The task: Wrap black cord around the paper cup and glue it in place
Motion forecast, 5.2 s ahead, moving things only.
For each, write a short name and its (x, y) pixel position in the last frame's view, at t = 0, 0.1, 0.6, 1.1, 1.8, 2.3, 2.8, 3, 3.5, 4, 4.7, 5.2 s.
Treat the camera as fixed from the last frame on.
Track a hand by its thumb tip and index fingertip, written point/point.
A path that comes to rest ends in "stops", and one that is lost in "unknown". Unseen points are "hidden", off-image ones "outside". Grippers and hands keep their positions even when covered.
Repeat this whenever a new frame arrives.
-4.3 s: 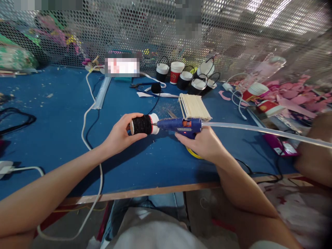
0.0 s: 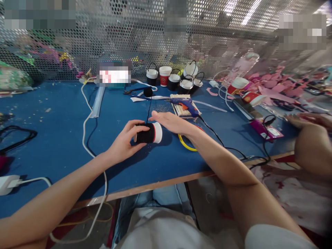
paper cup wrapped in black cord: (148, 133) (150, 136) (151, 139) (154, 143) (155, 143) (156, 142) (136, 117) (135, 117) (132, 116) (134, 120) (136, 126) (136, 126)
scissors with yellow and red handles: (181, 137) (181, 137) (181, 137) (181, 137) (181, 137) (181, 137) (181, 137) (184, 130) (183, 130) (164, 126) (163, 128) (162, 131)
black cord: (149, 113) (148, 110) (161, 121) (161, 122) (157, 117) (156, 117) (152, 107) (152, 106) (150, 110) (147, 104) (149, 105) (148, 107)
left hand: (144, 142)/(149, 130) (145, 143)/(150, 132) (150, 147)/(149, 129) (151, 154)/(154, 134) (151, 154)/(155, 133) (150, 153)/(157, 137) (127, 118)/(130, 117) (128, 117)/(131, 117) (128, 117)/(133, 116) (133, 123)/(134, 116) (138, 128)/(136, 121) (133, 129)/(138, 121)
right hand: (151, 114)/(151, 126) (145, 119)/(145, 126) (161, 107)/(166, 113) (158, 109)/(165, 115) (152, 119)/(159, 123) (151, 125)/(159, 127) (182, 126)/(183, 126) (191, 136)/(187, 129) (178, 137)/(176, 122) (159, 144)/(164, 120) (159, 140)/(163, 125) (159, 141)/(162, 128)

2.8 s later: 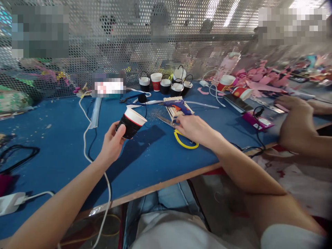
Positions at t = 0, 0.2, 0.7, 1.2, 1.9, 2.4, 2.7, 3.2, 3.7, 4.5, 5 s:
paper cup wrapped in black cord: (132, 123) (131, 123) (128, 122) (130, 126) (133, 131) (133, 132) (132, 134) (134, 136) (133, 134) (134, 136) (132, 133)
scissors with yellow and red handles: (177, 129) (177, 129) (175, 128) (163, 129) (163, 132) (163, 134) stops
left hand: (124, 125)/(126, 123) (124, 124)/(127, 124) (124, 124)/(130, 123) (129, 129)/(130, 122) (135, 133)/(133, 126) (130, 134)/(135, 126) (128, 133)/(140, 135) (136, 137)/(142, 133) (137, 137)/(139, 131) (139, 139)/(142, 133) (135, 138)/(136, 129)
right hand: (176, 126)/(178, 126) (187, 135)/(183, 129) (173, 137)/(171, 123) (156, 146)/(158, 123) (156, 142)/(158, 128) (156, 143)/(158, 131) (156, 144)/(158, 132) (156, 148)/(158, 132) (156, 145)/(160, 134) (155, 150)/(160, 135) (156, 145)/(162, 137)

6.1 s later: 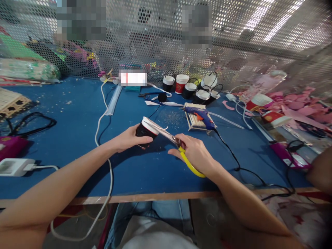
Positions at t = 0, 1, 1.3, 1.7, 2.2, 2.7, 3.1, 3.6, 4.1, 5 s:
paper cup wrapped in black cord: (147, 131) (147, 129) (147, 129) (148, 129) (149, 128) (147, 127) (145, 125) (146, 127) stops
scissors with yellow and red handles: (179, 144) (178, 143) (175, 141) (174, 139) (174, 138) (174, 139) stops
black cord: (158, 110) (157, 110) (159, 112) (163, 114) (162, 113) (157, 111) (154, 109) (148, 109) (146, 108) (136, 113)
white paper cup rim strip: (164, 129) (167, 127) (166, 125) (166, 122) (169, 121) (167, 122) (165, 118) (170, 117) (168, 118) (166, 119)
left hand: (154, 139)/(153, 131) (153, 139)/(153, 133) (152, 136)/(151, 131) (149, 125)/(152, 130) (154, 133)/(152, 128) (154, 133)/(151, 125) (152, 132)/(148, 123) (151, 132)/(150, 125) (152, 133)/(150, 125) (127, 103)/(131, 97)
right hand: (168, 152)/(177, 146) (166, 151)/(173, 140) (165, 147)/(173, 139) (164, 142)/(172, 134) (163, 146)/(172, 134) (163, 145)/(171, 135) (163, 144)/(171, 136) (162, 149)/(172, 135) (163, 145)/(172, 136) (163, 146)/(171, 137)

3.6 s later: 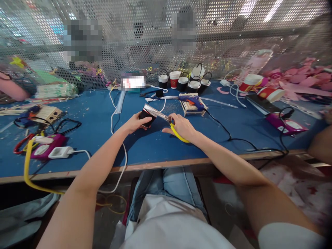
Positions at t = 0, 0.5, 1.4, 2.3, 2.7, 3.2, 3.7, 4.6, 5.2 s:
black cord: (147, 101) (145, 101) (138, 105) (162, 121) (162, 122) (162, 121) (159, 108) (164, 111) (162, 109)
left hand: (151, 118)/(151, 115) (152, 119)/(150, 115) (130, 98)/(132, 94) (148, 113)/(146, 108) (152, 117)/(151, 112) (152, 118)/(152, 113) (153, 119)/(153, 117) (148, 113)/(152, 116) (150, 116)/(150, 116)

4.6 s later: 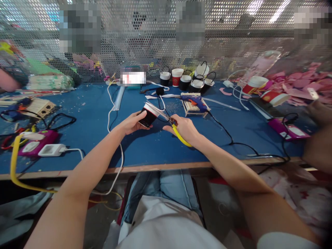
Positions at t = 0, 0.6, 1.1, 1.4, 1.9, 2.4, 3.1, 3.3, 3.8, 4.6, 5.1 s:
black cord: (165, 111) (163, 108) (162, 108) (161, 108) stops
left hand: (148, 112)/(152, 115) (150, 115)/(150, 114) (152, 118)/(151, 114) (150, 116)/(150, 112) (151, 116)/(151, 116) (151, 117)/(150, 112) (151, 115)/(151, 116) (151, 115)/(151, 114) (144, 108)/(150, 112) (150, 114)/(149, 111) (147, 112)/(150, 115)

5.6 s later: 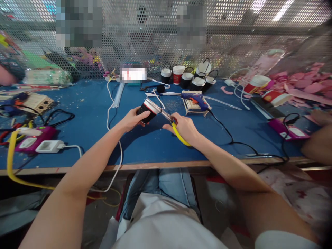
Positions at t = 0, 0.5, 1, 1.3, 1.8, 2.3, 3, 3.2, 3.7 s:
paper cup wrapped in black cord: (148, 111) (148, 113) (149, 113) (148, 113) (139, 107) (117, 94) (112, 91) (122, 95) (135, 102)
scissors with yellow and red handles: (173, 121) (172, 121) (172, 122) (172, 122) (175, 122) (180, 123) (182, 119) (177, 121) (177, 121)
black cord: (160, 104) (159, 105) (160, 105) (159, 104) (157, 103) (142, 102) (139, 100) (143, 107) (149, 110)
white paper cup rim strip: (161, 102) (157, 101) (157, 101) (159, 102) (158, 109) stops
left hand: (150, 112)/(150, 110) (148, 111)/(151, 113) (151, 114)/(151, 112) (150, 115)/(150, 111) (141, 112)/(140, 102) (117, 90)/(118, 94) (114, 89)/(112, 90) (122, 92)/(125, 92) (128, 96)/(141, 98)
right hand: (163, 126)/(170, 120) (162, 128)/(170, 121) (163, 127)/(170, 121) (162, 128)/(170, 121) (167, 129)/(174, 120) (175, 129)/(180, 121) (183, 122)/(190, 119) (180, 119)/(184, 119) unknown

